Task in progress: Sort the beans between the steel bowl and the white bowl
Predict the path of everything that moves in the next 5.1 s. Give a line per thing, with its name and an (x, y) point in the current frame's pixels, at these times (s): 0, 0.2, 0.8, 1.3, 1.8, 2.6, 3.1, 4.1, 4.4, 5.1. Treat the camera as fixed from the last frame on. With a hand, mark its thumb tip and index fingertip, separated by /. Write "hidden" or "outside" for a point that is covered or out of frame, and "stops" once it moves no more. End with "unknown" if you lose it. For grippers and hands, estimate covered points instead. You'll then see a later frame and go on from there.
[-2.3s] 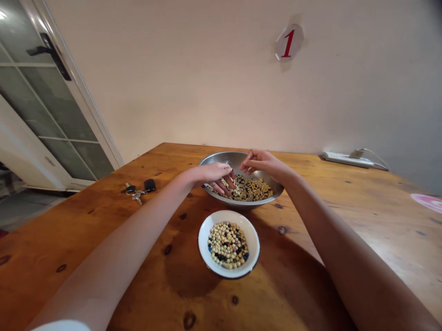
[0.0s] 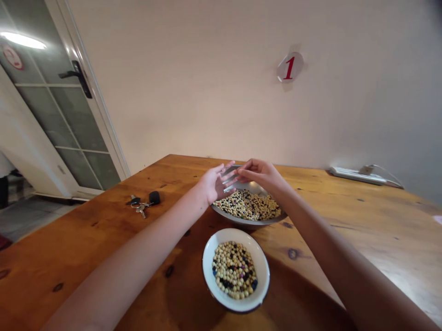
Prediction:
left hand: (226, 165)/(234, 162) (226, 165)/(235, 162) (226, 165)/(235, 164) (227, 165)/(236, 164) (238, 165)/(249, 164) (261, 266)/(311, 282) (245, 169)/(267, 167) (228, 158)/(239, 154) (226, 159)/(234, 155) (246, 181)/(251, 181)
right hand: (239, 171)/(243, 172) (238, 173)/(242, 174) (238, 174)/(241, 176) (236, 178)/(240, 178) (238, 178)/(239, 179) (246, 168)/(247, 176) (244, 213)/(239, 213) (241, 168)/(240, 166) (240, 168)/(238, 166) (239, 169)/(236, 168)

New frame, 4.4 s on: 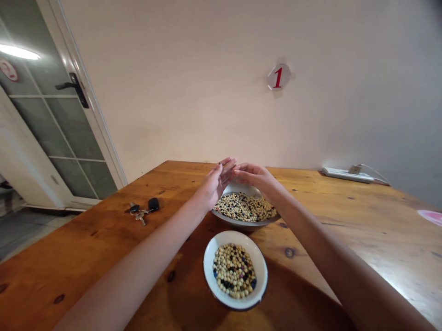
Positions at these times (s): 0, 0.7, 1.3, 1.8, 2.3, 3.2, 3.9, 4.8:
left hand: (222, 164)/(230, 160) (242, 184)/(247, 184) (239, 185)/(245, 179) (238, 185)/(244, 181) (239, 185)/(243, 180) (244, 180)/(253, 183) (249, 215)/(260, 218) (239, 220)/(238, 219)
right hand: (236, 172)/(234, 171) (235, 174)/(232, 172) (233, 178)/(230, 177) (233, 179)/(230, 177) (232, 181)/(231, 179) (236, 173)/(235, 177) (227, 271)/(226, 275) (230, 308)/(218, 292)

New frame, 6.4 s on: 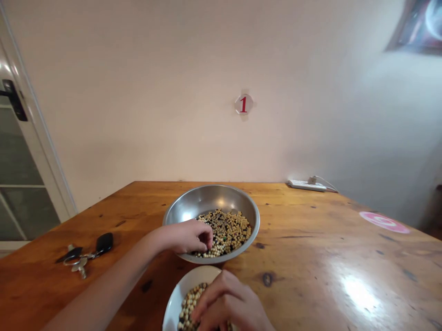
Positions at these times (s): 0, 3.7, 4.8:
left hand: (203, 250)/(210, 251) (217, 212)/(216, 209) (263, 204)/(225, 149)
right hand: outside (214, 288)/(208, 283) (284, 238)/(298, 270)

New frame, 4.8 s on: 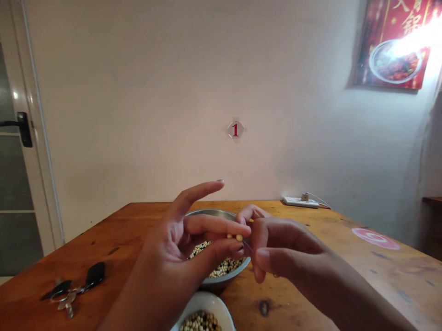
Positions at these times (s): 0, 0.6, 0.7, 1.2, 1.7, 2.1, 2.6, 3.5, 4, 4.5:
yellow bean: (239, 237) (241, 239) (242, 241) (240, 239) (233, 227) (232, 228) hidden hidden hidden hidden
yellow bean: (229, 236) (231, 239) (232, 241) (229, 238) (222, 227) hidden hidden hidden hidden hidden
left hand: (241, 232)/(216, 184) (241, 237)/(208, 181) (240, 239)/(206, 181) (237, 236)/(189, 174) (229, 232)/(197, 175) (227, 221)/(223, 205) (222, 224)/(216, 205) (199, 215)/(192, 206) (217, 234)/(210, 220) (227, 240)/(227, 204)
right hand: (255, 260)/(264, 285) (253, 256)/(260, 278) (253, 258)/(263, 282) (251, 256)/(260, 277) (237, 236)/(238, 257) (232, 233)/(232, 250) (222, 231)/(219, 247) (220, 231)/(205, 239) (216, 235)/(217, 250) (231, 240)/(234, 263)

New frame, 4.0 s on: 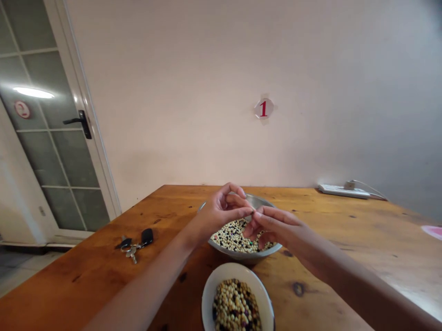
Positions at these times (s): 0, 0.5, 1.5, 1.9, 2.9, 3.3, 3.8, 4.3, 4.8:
yellow bean: hidden hidden hidden hidden hidden hidden hidden (257, 231) (262, 243)
left hand: (252, 212)/(243, 199) (267, 218)/(265, 182) (279, 244)/(268, 197) (275, 252)/(267, 193) (270, 246)/(261, 194) (267, 240)/(259, 195) (266, 222)/(251, 198) (267, 246)/(252, 203) (281, 274)/(252, 212)
right hand: (251, 213)/(252, 228) (272, 218)/(275, 241) (276, 239)/(281, 255) (273, 247)/(282, 265) (274, 249)/(276, 262) (269, 244)/(274, 260) (266, 231)/(271, 253) (269, 243)/(278, 265) (267, 250)/(279, 272)

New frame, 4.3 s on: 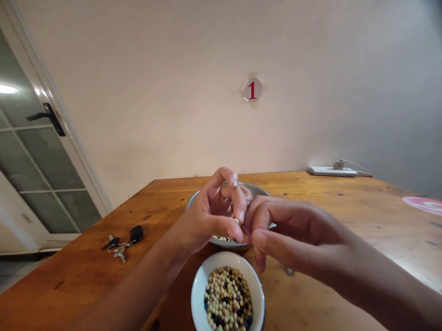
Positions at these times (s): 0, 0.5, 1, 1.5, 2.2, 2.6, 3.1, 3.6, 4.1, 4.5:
yellow bean: (236, 221) (242, 234) (241, 226) hidden hidden hidden hidden hidden hidden hidden
thin needle with thread: (246, 231) (249, 239) hidden hidden hidden hidden hidden hidden hidden hidden
left hand: (244, 239)/(233, 190) (261, 268)/(232, 200) (251, 253)/(244, 197) (237, 207)/(241, 178) (212, 171)/(205, 158) (219, 176)/(212, 165) (235, 191)/(231, 180) (236, 200)/(234, 196) (234, 242)/(234, 234) (233, 248)/(230, 240)
right hand: (249, 234)/(261, 256) (247, 242)/(262, 264) (241, 228)/(250, 242) (243, 204)/(238, 214) (227, 285)/(221, 285) (221, 287)/(224, 284) (244, 214)/(231, 205) (248, 201)/(249, 207) (254, 222)/(254, 226) (254, 230)/(252, 235)

